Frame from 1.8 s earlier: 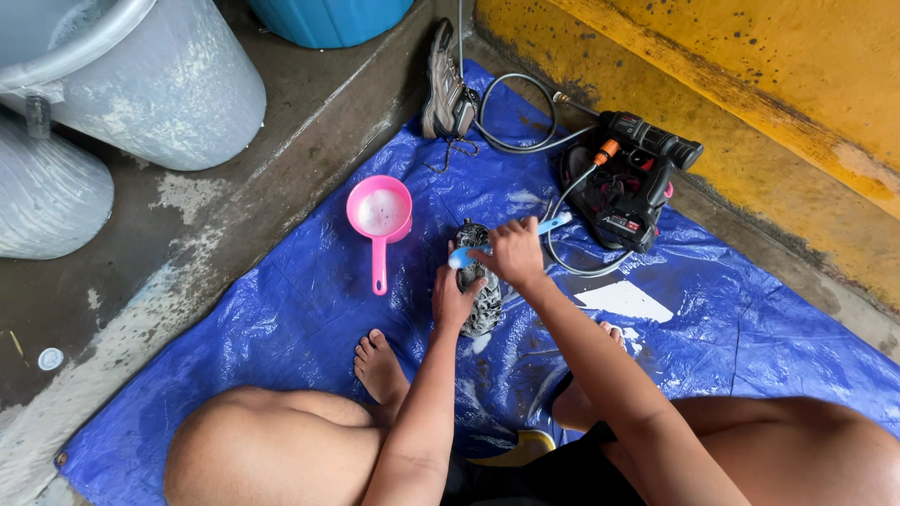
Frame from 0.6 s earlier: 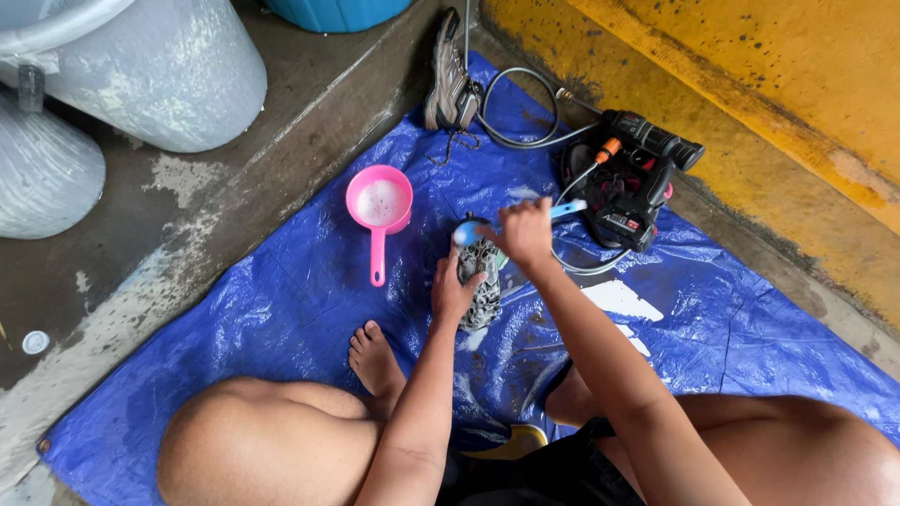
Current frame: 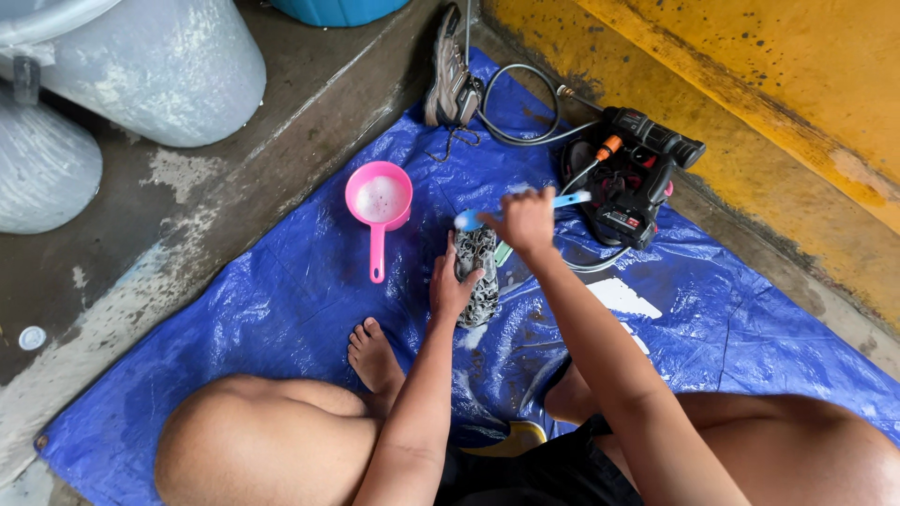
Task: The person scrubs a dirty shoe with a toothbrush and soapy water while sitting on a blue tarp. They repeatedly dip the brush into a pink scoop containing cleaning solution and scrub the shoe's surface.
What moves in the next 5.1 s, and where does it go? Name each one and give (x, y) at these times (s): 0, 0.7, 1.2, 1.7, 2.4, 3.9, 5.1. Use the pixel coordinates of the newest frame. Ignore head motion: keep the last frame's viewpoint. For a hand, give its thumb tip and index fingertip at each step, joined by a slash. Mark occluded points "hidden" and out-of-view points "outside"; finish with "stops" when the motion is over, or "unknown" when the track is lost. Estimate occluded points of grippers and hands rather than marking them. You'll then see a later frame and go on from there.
blue long-handled brush: (522, 209) (527, 215) (526, 217) (524, 212) (533, 222) (528, 234) (544, 226)
left hand: (483, 272)/(452, 234) (485, 270)/(453, 229) (482, 270)/(449, 232) (481, 269)/(448, 231) (481, 271)/(447, 237) (453, 243)/(452, 213) (461, 247)/(460, 215)
right hand: (478, 219)/(507, 216) (485, 229)/(512, 218) (486, 238)/(512, 227) (481, 233)/(507, 220) (487, 236)/(514, 229) (483, 239)/(513, 238) (495, 232)/(529, 232)

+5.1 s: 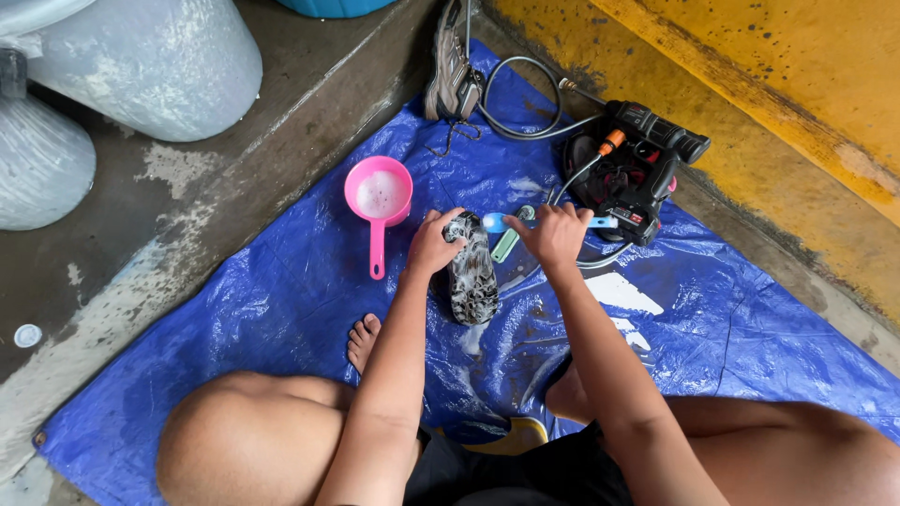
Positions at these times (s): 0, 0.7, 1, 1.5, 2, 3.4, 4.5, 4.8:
blue long-handled brush: (548, 222) (529, 206) (534, 197) (523, 190) (511, 194) (533, 196) (516, 190) (522, 190)
right hand: (499, 228)/(534, 228) (478, 220)/(513, 217) (481, 215)/(518, 212) (474, 210)/(510, 200) (468, 212)/(505, 203) (480, 223)/(514, 209) (468, 219)/(502, 205) (476, 215)/(508, 204)

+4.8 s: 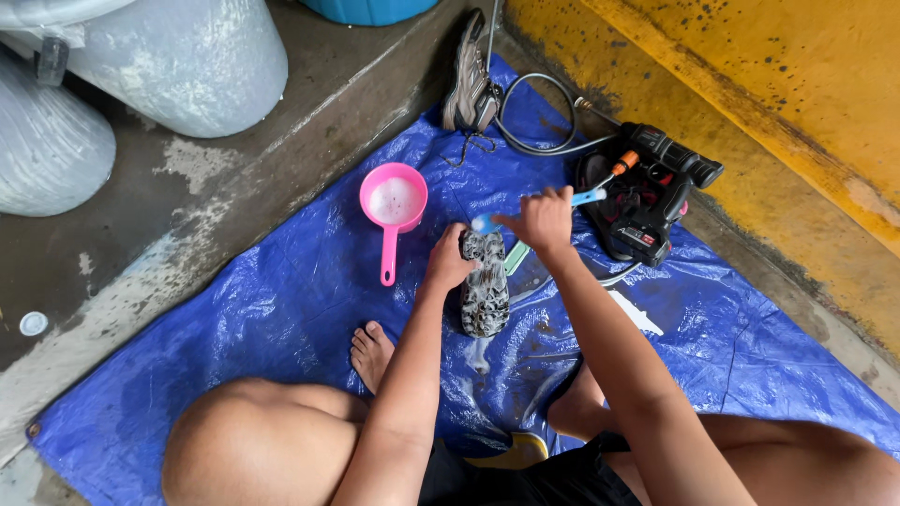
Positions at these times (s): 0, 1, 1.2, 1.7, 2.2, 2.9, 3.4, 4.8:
soapy dark hiking shoe: (482, 281) (481, 280) (486, 260) (487, 236) (489, 237) (497, 238) stops
blue long-handled brush: (537, 209) (519, 268) (533, 253) (518, 277) (526, 284) (526, 258) (566, 250) (578, 251)
left hand: (477, 264)/(469, 230) (498, 264)/(465, 223) (502, 262)/(477, 209) (495, 258)/(473, 209) (493, 259)/(477, 209) (495, 265)/(484, 213) (498, 250)/(500, 221) (501, 247)/(502, 210)
right hand: (490, 230)/(522, 222) (505, 261)/(507, 271) (520, 241)/(516, 257) (502, 264)/(504, 286) (507, 262)/(512, 289) (506, 247)/(512, 273) (531, 233)/(540, 253) (539, 234)/(564, 258)

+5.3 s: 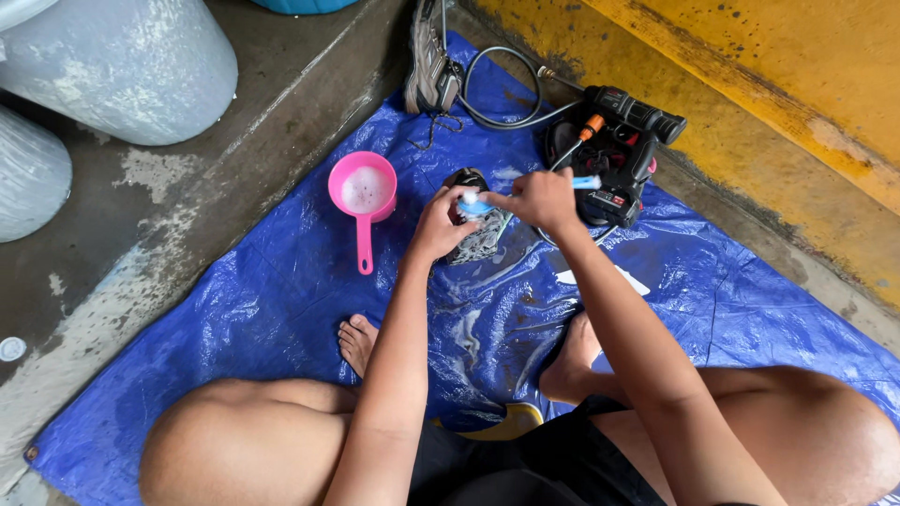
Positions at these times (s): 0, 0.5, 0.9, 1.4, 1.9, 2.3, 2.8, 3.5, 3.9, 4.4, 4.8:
soapy dark hiking shoe: (471, 222) (468, 220) (470, 221) (468, 228) (461, 226) (465, 230) (458, 234) stops
blue long-handled brush: (529, 194) (545, 229) (531, 211) (540, 163) (539, 188) (509, 219) (498, 235) (512, 236) (518, 249) (504, 249) (498, 242)
left hand: (479, 225)/(474, 188) (479, 219)/(479, 184) (476, 229)/(476, 185) (474, 229)/(474, 193) (470, 226)/(455, 177) (474, 229)/(458, 180) (465, 229)/(449, 184) (465, 225)/(441, 181) stops
right hand: (484, 192)/(520, 205) (512, 211)/(536, 223) (496, 208)/(525, 207) (492, 192)/(529, 173) (491, 197)/(525, 192) (483, 204)/(504, 218) (477, 215)/(490, 233) (483, 213)/(498, 233) (489, 227)/(502, 248) (485, 230)/(495, 254) (481, 227)/(487, 252)

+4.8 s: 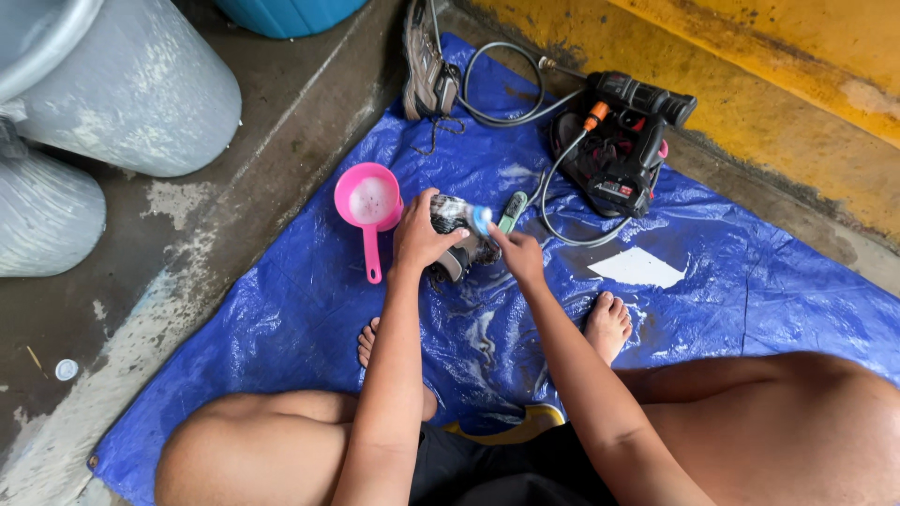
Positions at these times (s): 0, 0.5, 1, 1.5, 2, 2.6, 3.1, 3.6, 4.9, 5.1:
blue long-handled brush: (506, 242) (508, 250) (515, 237) (521, 187) (532, 198) (519, 222) (522, 218) (529, 214) stops
left hand: (465, 231)/(439, 189) (460, 229)/(434, 189) (461, 236)/(429, 193) (471, 239)/(447, 192) (467, 245)/(449, 199) (453, 250)/(456, 197) (448, 252)/(456, 199) (450, 252)/(460, 200) (452, 253)/(466, 200) (453, 252)/(468, 201)
right hand: (487, 228)/(497, 252) (487, 236)/(497, 259) (484, 220)/(500, 237) (469, 204)/(503, 195) (479, 210)/(517, 210) (474, 220)/(506, 227) (473, 222)/(507, 222) (481, 214)/(514, 218) (480, 221)/(511, 215) (485, 214)/(517, 212)

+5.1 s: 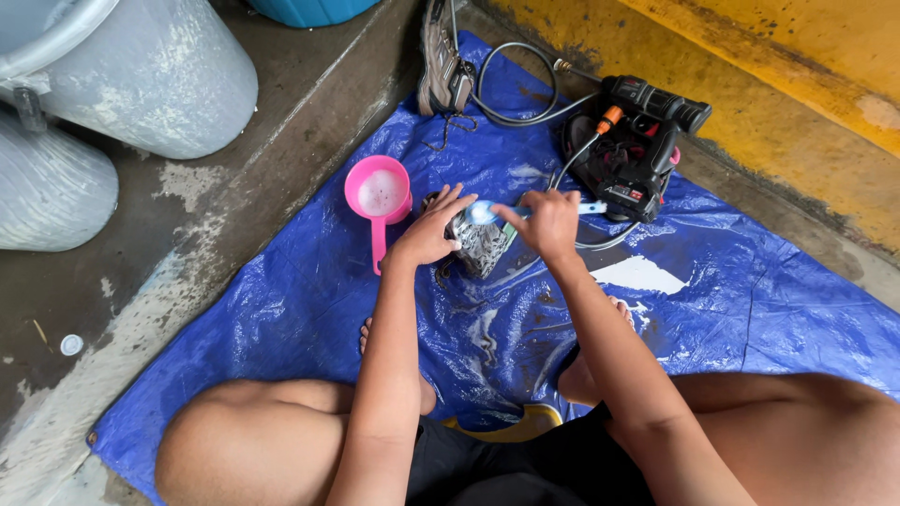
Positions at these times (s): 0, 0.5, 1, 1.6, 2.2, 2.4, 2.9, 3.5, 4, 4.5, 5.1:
blue long-handled brush: (537, 209) (528, 217) (519, 222) (529, 212) (551, 192) (542, 192) (523, 208) (525, 203) (541, 197) (526, 205) (527, 212)
right hand: (494, 210)/(526, 210) (484, 223)/(517, 218) (478, 228)/(511, 222) (480, 224)/(516, 216) (499, 209)/(537, 198) (495, 211)/(531, 197) (480, 226)/(513, 214) (482, 217)/(515, 207) (491, 212)/(524, 204) (483, 222)/(515, 210) (485, 229)/(516, 218)

